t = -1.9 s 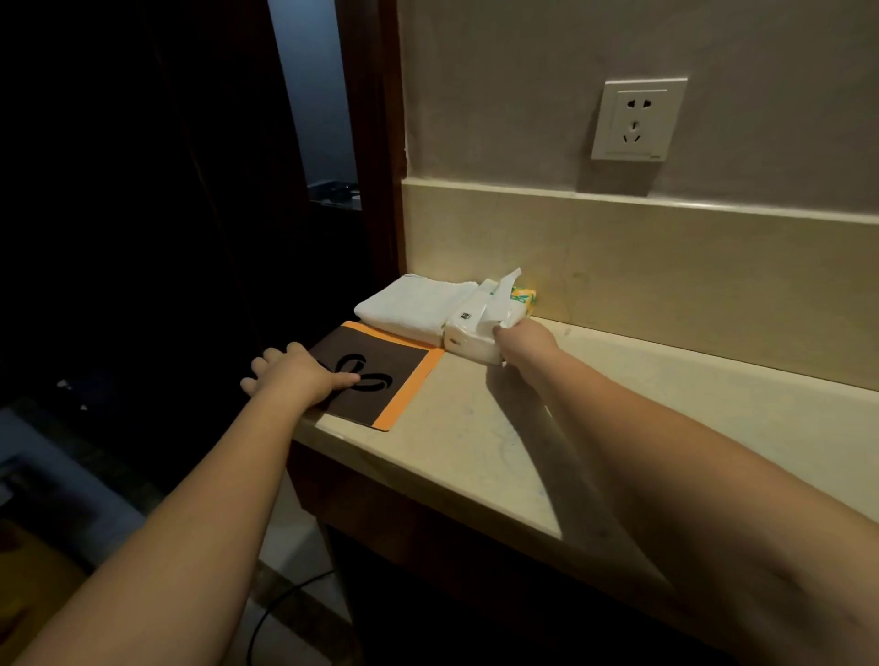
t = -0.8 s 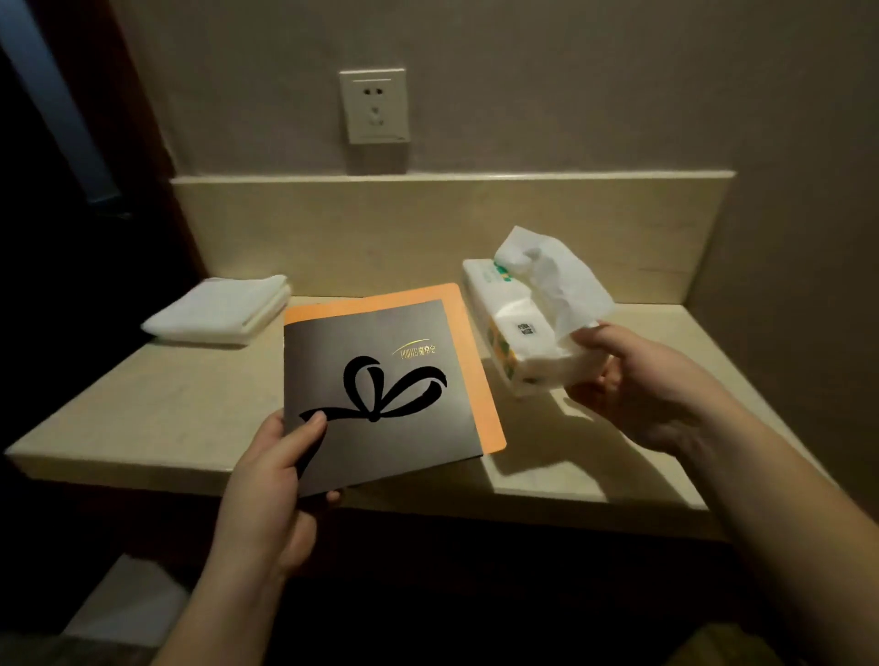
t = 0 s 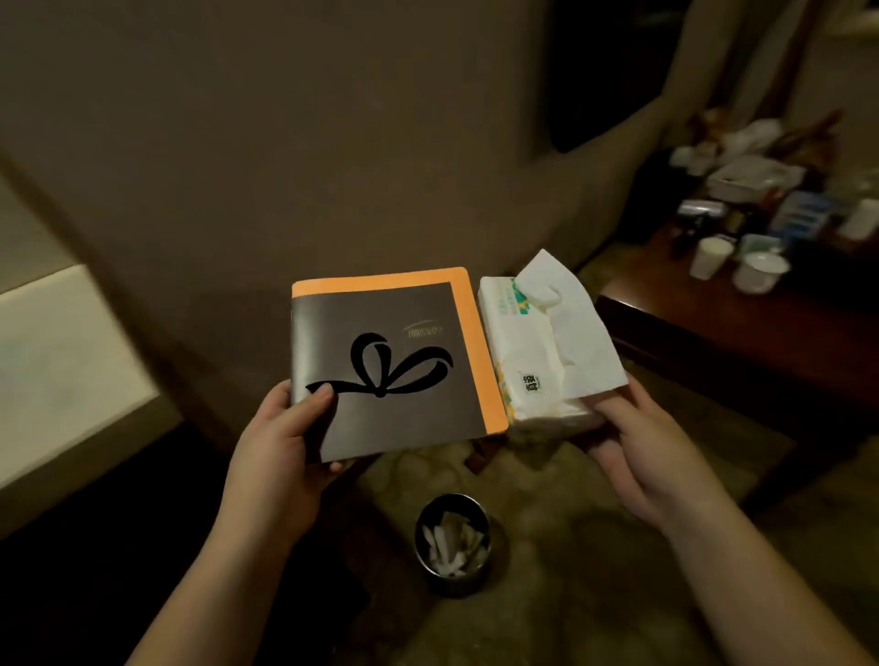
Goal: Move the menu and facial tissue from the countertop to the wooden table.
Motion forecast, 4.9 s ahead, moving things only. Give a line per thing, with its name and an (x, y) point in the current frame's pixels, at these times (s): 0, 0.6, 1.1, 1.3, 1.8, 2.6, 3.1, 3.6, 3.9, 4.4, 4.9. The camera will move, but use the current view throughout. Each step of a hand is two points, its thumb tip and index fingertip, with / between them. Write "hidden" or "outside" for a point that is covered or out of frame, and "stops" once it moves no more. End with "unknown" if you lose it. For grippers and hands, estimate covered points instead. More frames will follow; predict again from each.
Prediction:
dark menu with orange border: (396, 364) (763, 361) (812, 318) (799, 314) (774, 328) (795, 335) (799, 332) (802, 336) (802, 336) (802, 336) hidden
white facial tissue pack: (547, 350) outside outside outside outside outside outside outside outside outside hidden
left hand: (333, 389)/(337, 376) (714, 352)/(714, 344) (778, 305)/(778, 300) (772, 299)/(771, 298) (753, 312)/(745, 314) (778, 347)/(764, 326) (788, 343)/(772, 324) (768, 319)/(754, 318) (735, 307)/(721, 307) (599, 312)/(585, 315) (209, 440)/(209, 436)
right hand: (576, 385)/(575, 354) outside outside outside outside outside outside outside outside (736, 317)/(726, 310) (331, 393)/(322, 373)

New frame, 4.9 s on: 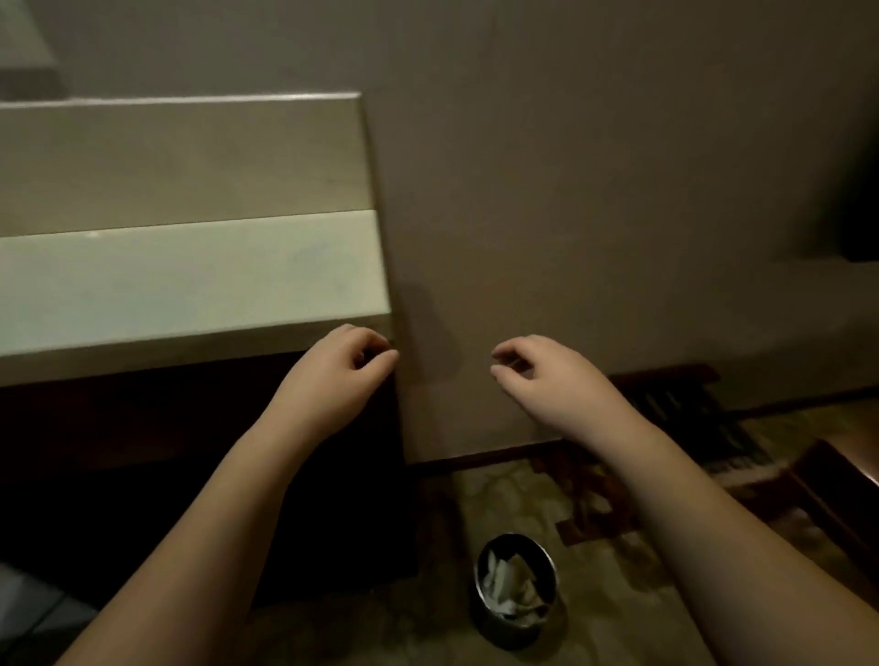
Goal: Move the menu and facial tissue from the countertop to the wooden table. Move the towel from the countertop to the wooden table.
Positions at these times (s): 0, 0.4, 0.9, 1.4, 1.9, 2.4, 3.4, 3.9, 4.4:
folded white towel: hidden outside outside outside outside outside outside (248, 305) (553, 379)
left hand: (398, 347)/(397, 346) (113, 320)/(117, 325) outside outside outside outside outside (198, 274)/(207, 250) (521, 336)/(527, 314)
right hand: (487, 359)/(485, 343) (214, 327)/(220, 323) outside outside outside outside (3, 224)/outside (272, 259)/(274, 237) (603, 345)/(621, 323)

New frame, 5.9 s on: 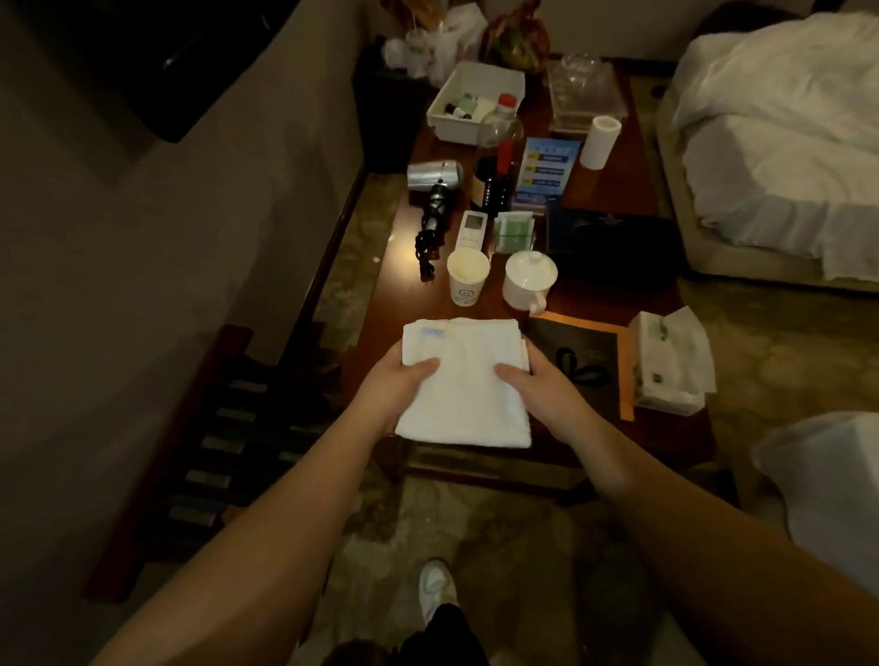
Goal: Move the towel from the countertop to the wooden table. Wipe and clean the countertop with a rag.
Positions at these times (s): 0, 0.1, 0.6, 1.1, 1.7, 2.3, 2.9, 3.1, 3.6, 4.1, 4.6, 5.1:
folded white towel: (464, 382) (463, 370) (460, 355) (461, 353) (463, 351) (463, 351) (463, 351) (463, 351) (463, 351) (463, 351) hidden hidden
brown rag: hidden hidden hidden (267, 515) (267, 515) (267, 515) (250, 519) (256, 523) (231, 567) outside hidden hidden
left hand: (437, 355)/(432, 335) (438, 345)/(432, 325) (432, 340)/(413, 311) (424, 364)/(426, 352) (367, 420)/(359, 404) (283, 583)/(285, 582) (280, 529)/(281, 525) (276, 528)/(282, 524) (248, 585)/(241, 578) outside unknown
right hand: (492, 360)/(501, 328) (488, 348)/(499, 320) (492, 343)/(510, 315) (481, 370)/(488, 347) (433, 387)/(422, 370) (333, 536)/(327, 527) (285, 522)/(285, 496) (279, 528)/(285, 517) (258, 571)/(256, 558) outside unknown

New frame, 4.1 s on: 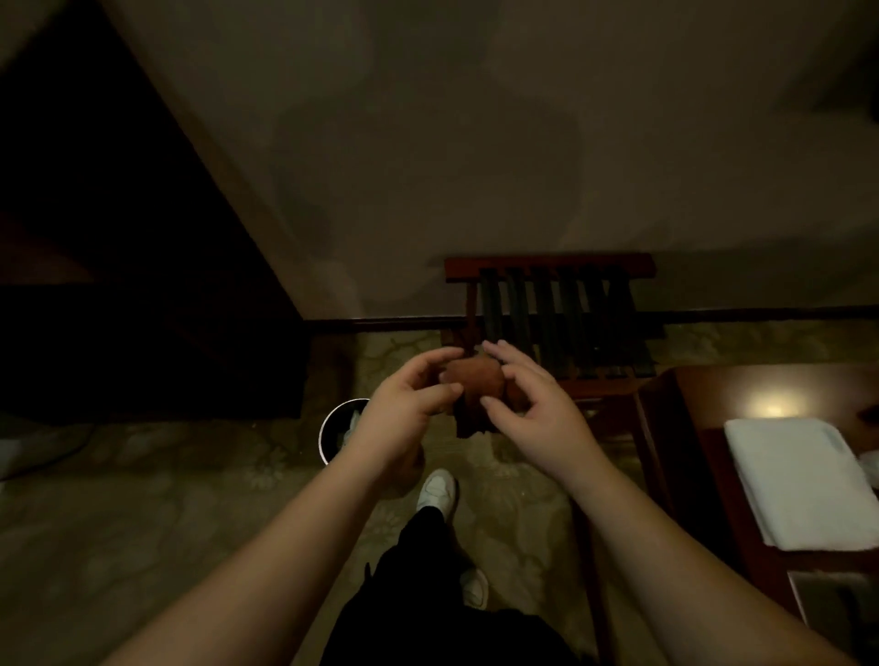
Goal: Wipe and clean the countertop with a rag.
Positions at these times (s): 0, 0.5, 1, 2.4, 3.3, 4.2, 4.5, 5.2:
brown rag: (475, 384) (151, 439) outside outside outside outside outside outside
left hand: (461, 390)/(467, 354) (161, 436)/(163, 391) outside outside outside outside outside outside
right hand: (480, 396)/(474, 377) (174, 435)/(154, 418) outside outside outside outside outside outside

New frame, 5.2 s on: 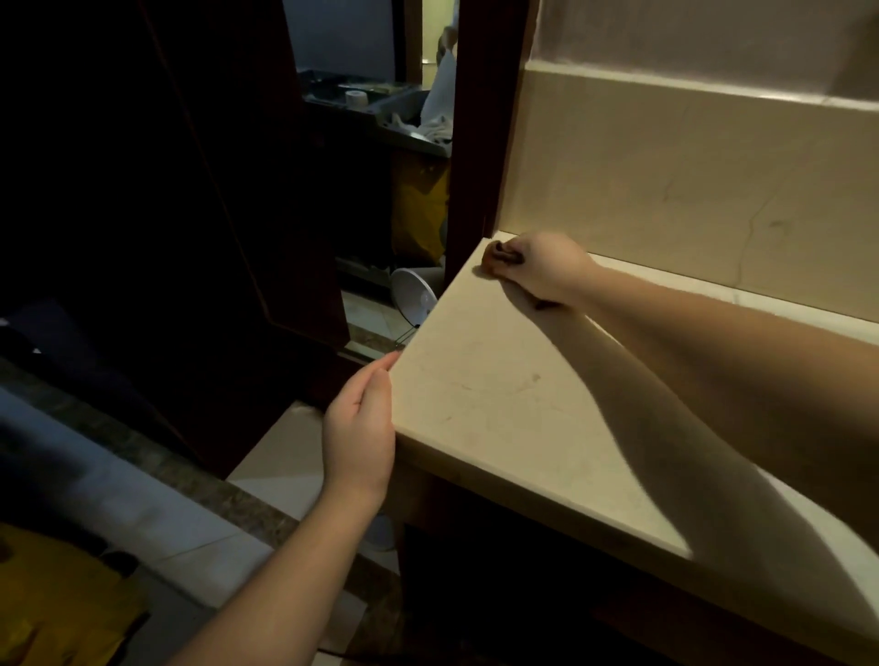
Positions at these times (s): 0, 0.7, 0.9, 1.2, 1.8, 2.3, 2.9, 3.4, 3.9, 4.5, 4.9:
brown rag: (501, 257) (496, 238) (493, 229) (526, 236) (507, 232) (508, 273) (517, 292) (491, 288) (467, 316) (456, 380) (439, 384)
right hand: (482, 260)/(515, 271) (495, 238)/(508, 246) (496, 241)/(504, 241) (533, 244)/(538, 250) (502, 243)/(516, 248) (496, 275)/(527, 285) (506, 291)/(533, 297) (471, 292)/(504, 295) (450, 322)/(471, 316) (442, 389)/(447, 373) (428, 395)/(427, 374)

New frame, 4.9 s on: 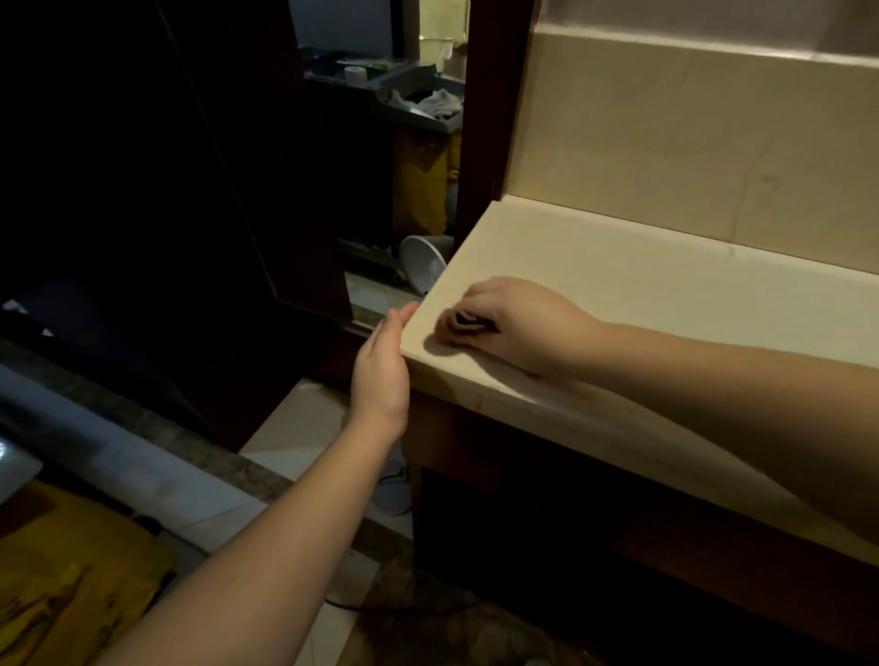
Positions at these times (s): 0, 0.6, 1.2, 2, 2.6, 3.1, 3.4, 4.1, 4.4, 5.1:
brown rag: (460, 325) (467, 334) (456, 328) (517, 333) (536, 321) (549, 329) (570, 240) (571, 264) (554, 221) (619, 213)
left hand: (389, 310)/(419, 303) (395, 309)/(419, 299) (400, 312)/(420, 299) (397, 312)/(419, 300) (394, 315)/(415, 301) (397, 313)/(416, 301) (418, 298)/(422, 287) (482, 280)/(450, 255) stops
right hand: (451, 335)/(448, 318) (457, 341)/(454, 327) (449, 338)/(449, 325) (497, 342)/(507, 331) (521, 326)/(541, 322) (535, 332)/(551, 326) (548, 242)/(591, 254) (562, 266)/(586, 272) (537, 227)/(570, 237) (609, 212)/(627, 223)

